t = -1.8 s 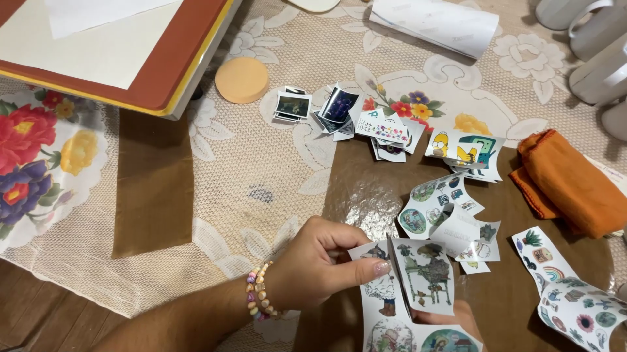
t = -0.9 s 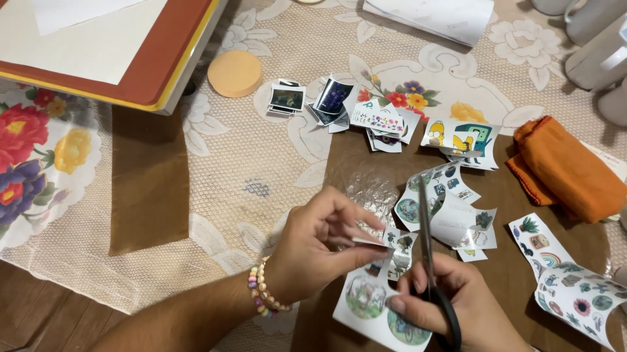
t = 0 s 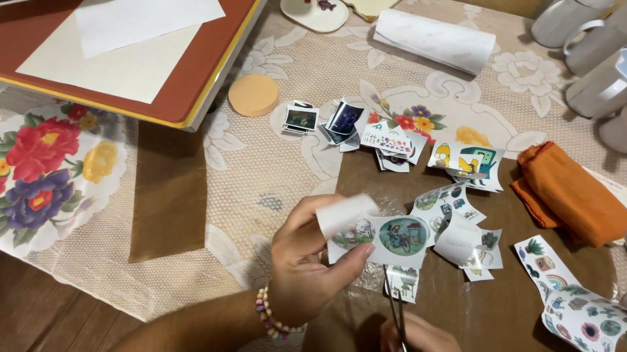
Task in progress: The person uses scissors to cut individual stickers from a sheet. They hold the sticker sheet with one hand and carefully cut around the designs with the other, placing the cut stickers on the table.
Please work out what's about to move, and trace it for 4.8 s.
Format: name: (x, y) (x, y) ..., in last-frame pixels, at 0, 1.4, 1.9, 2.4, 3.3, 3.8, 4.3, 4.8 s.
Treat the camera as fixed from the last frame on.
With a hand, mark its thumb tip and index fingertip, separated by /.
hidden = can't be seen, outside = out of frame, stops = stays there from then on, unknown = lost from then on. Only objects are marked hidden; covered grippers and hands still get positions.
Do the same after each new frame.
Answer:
black-handled scissors: (401, 328) (394, 294) (396, 295) (456, 266) (438, 290) (416, 310) (411, 308) (409, 304)
sticker sheet with storybook scenes: (358, 238) (364, 246) (366, 243) (385, 251) (370, 249) (374, 263) (372, 263) (375, 258)
round teal bicycle sticker: (403, 237) (424, 253) (406, 234) (390, 217) stops
left hand: (371, 246)/(359, 210) (381, 261)/(368, 211) (381, 263)/(369, 207) (383, 265)/(388, 216) (377, 252)/(391, 223) (384, 273)/(408, 238) (385, 272)/(406, 238) (384, 258)/(377, 264)
right hand: (389, 342)/(394, 351) (353, 331)/(388, 335) (353, 329)/(392, 337) (409, 275)/(438, 284) (402, 318)/(427, 315) outside outside (375, 340)/(411, 348)

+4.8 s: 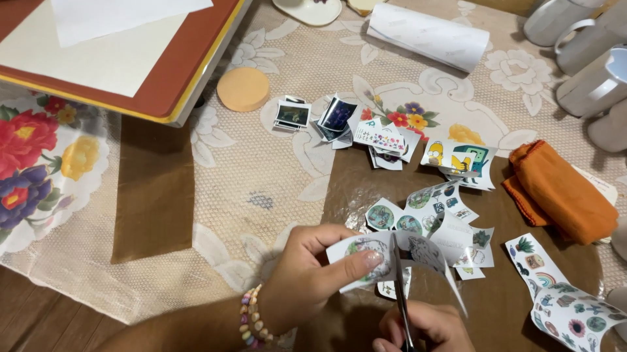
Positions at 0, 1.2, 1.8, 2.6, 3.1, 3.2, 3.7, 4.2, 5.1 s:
black-handled scissors: (402, 303) (401, 304) (402, 309) (401, 304) (407, 319) (402, 318) (411, 330) (525, 305) (506, 277)
sticker sheet with storybook scenes: (367, 258) (367, 272) (369, 278) (371, 282) (375, 304) (372, 308) (369, 292) (368, 242) (407, 297)
rectangular green picture sticker: (392, 286) (392, 286) (392, 286) (392, 286) (392, 286) (392, 286) (392, 286) (392, 286) (446, 313)
left hand: (377, 258)/(369, 265) (379, 273)/(380, 277) (382, 279)/(388, 277) (383, 287)/(377, 288) (371, 286)/(392, 276) (373, 293)/(399, 282) (370, 278)/(396, 246) (366, 234)/(373, 216) (398, 307)/(391, 305)
right hand: (367, 341)/(403, 348) (366, 331)/(377, 285) (370, 335)/(390, 291) (377, 341)/(383, 298) (388, 347)/outside outside outside (488, 313)/(504, 322) (474, 286)/(493, 296)

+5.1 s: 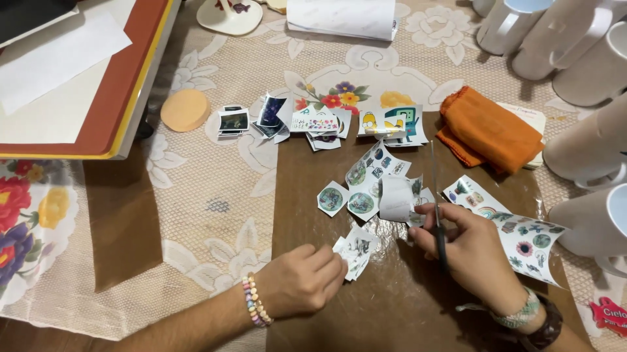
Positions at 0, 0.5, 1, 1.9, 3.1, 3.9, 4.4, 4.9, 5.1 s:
black-handled scissors: (437, 217) (442, 207) (406, 303) (383, 238) (381, 271) (341, 267) (346, 270) stops
sticker sheet with storybook scenes: (351, 256) (314, 191) (325, 196) hidden hidden hidden hidden hidden hidden
small sticker sheet with blue design: (396, 198) (406, 191) (378, 261) (335, 225) (309, 251) (307, 263) (307, 267) (306, 271) (304, 272)
small oval teal sticker: hidden hidden (354, 278) (341, 248) (335, 229) (337, 240) (338, 244) (337, 250) (337, 249)
left hand: (343, 267)/(338, 266) (307, 203)/(305, 205) (317, 223)/(316, 204) (331, 243)/(323, 211) (314, 233)/(313, 237) (313, 245)/(303, 258) (315, 249)/(309, 257) stops
right hand: (412, 232)/(429, 237) (415, 221)/(428, 222) (405, 280)/(404, 275) (346, 253)/(372, 255) (349, 303)/(366, 290) (314, 299)/(341, 298) (326, 304)/(353, 301) (332, 313)/(357, 308) (334, 314)/(356, 310)

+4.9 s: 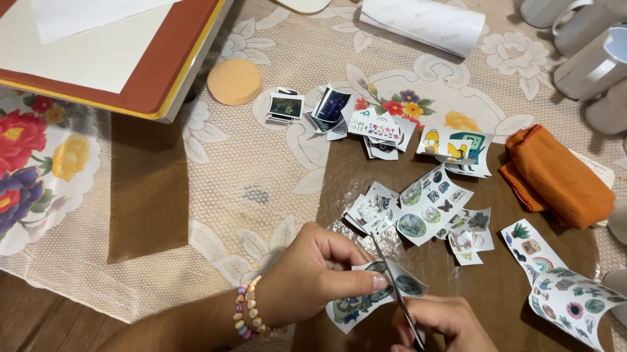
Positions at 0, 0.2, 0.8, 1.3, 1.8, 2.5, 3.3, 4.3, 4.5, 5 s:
black-handled scissors: (403, 305) (400, 303) (402, 299) (406, 298) (417, 299) (433, 295) (496, 295) (410, 238) (405, 232) outside
small sticker sheet with blue design: (361, 296) (359, 297) (364, 303) (374, 305) (392, 293) (372, 248) (375, 207) stops
small oval teal sticker: (409, 285) (409, 284) (412, 285) (416, 283) (422, 270) (396, 251) (396, 251) (396, 251) (396, 251) (392, 242)
sticker sheet with round designs and butterfly: (430, 203) (430, 203) (430, 203) (430, 203) (430, 203) (430, 203) (430, 203) (434, 200) (434, 197) (525, 203)
left hand: (384, 283)/(377, 288) (385, 284)/(378, 287) (389, 288)/(386, 287) (397, 292)/(394, 295) (402, 289)/(378, 299) (381, 246)/(370, 260) (394, 256)/(373, 262) (388, 269)/(364, 273) (385, 259)/(378, 256) (393, 246)/(395, 241)
right hand: (381, 348)/(408, 347) (382, 349)/(406, 349) (373, 343)/(403, 346) (378, 340)/(403, 344) (401, 324)/(405, 325) (405, 311)/(419, 321) (459, 292)/(467, 300) (442, 256)/(429, 251) (429, 241)/(427, 247) (560, 249)/(609, 271)

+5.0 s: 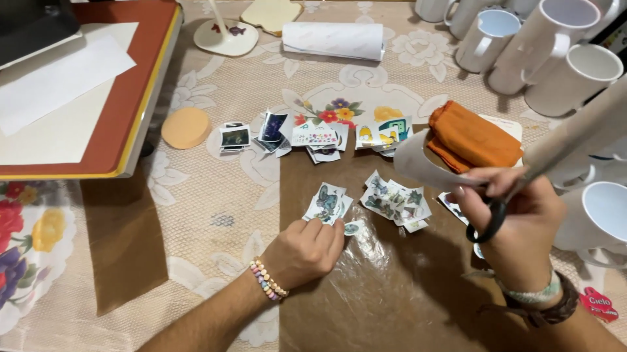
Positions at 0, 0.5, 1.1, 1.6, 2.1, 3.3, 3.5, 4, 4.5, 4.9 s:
black-handled scissors: (519, 184) (503, 225) (521, 236) (531, 241) (525, 242) (517, 242) (515, 241) (513, 240) (482, 240) (429, 284)
sticker sheet with round designs and butterfly: (426, 164) (430, 189) (453, 182) (459, 184) (455, 186) (454, 182) (451, 184) (448, 184) (412, 200) (357, 234)
bunch of small cut stickers: (396, 202) (396, 202) (401, 203) (405, 211) (406, 217) (335, 207) (335, 206) (313, 216) (248, 199) (228, 201)
left hand: (341, 229)/(343, 225) (320, 203)/(331, 198) (391, 211)/(371, 173) (383, 220)/(401, 196) (389, 220)/(412, 205) (328, 209)/(333, 184) (331, 219)/(339, 184) (318, 223)/(323, 211) (261, 203)/(259, 176) (325, 214)/(335, 207)
right hand: (456, 192)/(490, 198) (462, 218)/(483, 226) (469, 225)/(495, 228) (476, 226)/(502, 232) (471, 228)/(496, 232) (472, 226)/(498, 232) (469, 226)/(496, 230) (468, 225)/(495, 229) (433, 252)/(454, 228) (404, 288)/(408, 271)

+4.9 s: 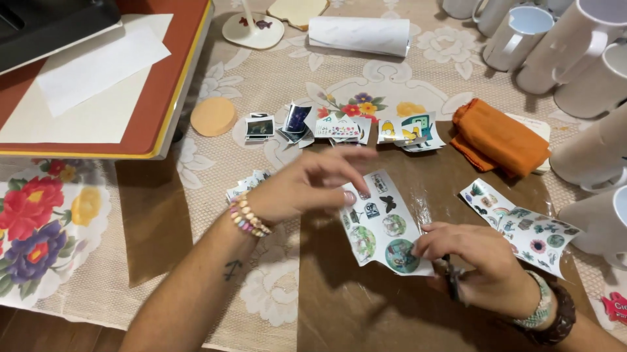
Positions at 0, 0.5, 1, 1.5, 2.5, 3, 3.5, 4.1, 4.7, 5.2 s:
black-handled scissors: (451, 274) (418, 247) (439, 254) (400, 258) (361, 248) (363, 242) (361, 241) (367, 244) (371, 252) (377, 254)
sticker sheet with round designs and butterfly: (380, 223) (358, 229) (348, 201) (354, 216) (349, 197) (349, 195) (349, 195) (352, 197) (350, 200) (353, 203)
left hand: (351, 200)/(361, 194) (343, 249)/(367, 193) (337, 221)/(335, 182) (341, 235)/(345, 198) (338, 225)/(325, 181) (337, 222)/(324, 180) (338, 227)/(327, 181) (338, 231)/(333, 182) (334, 234)/(337, 180) (337, 237)/(339, 184)
right hand: (425, 276)/(429, 261) (407, 232)/(405, 230) (411, 283)/(426, 273) (375, 286)/(400, 284) (335, 279)/(360, 275) (338, 272)/(361, 269) (337, 269)/(363, 268) (340, 277)/(368, 276) (348, 284)/(375, 285) (355, 288)/(376, 287)

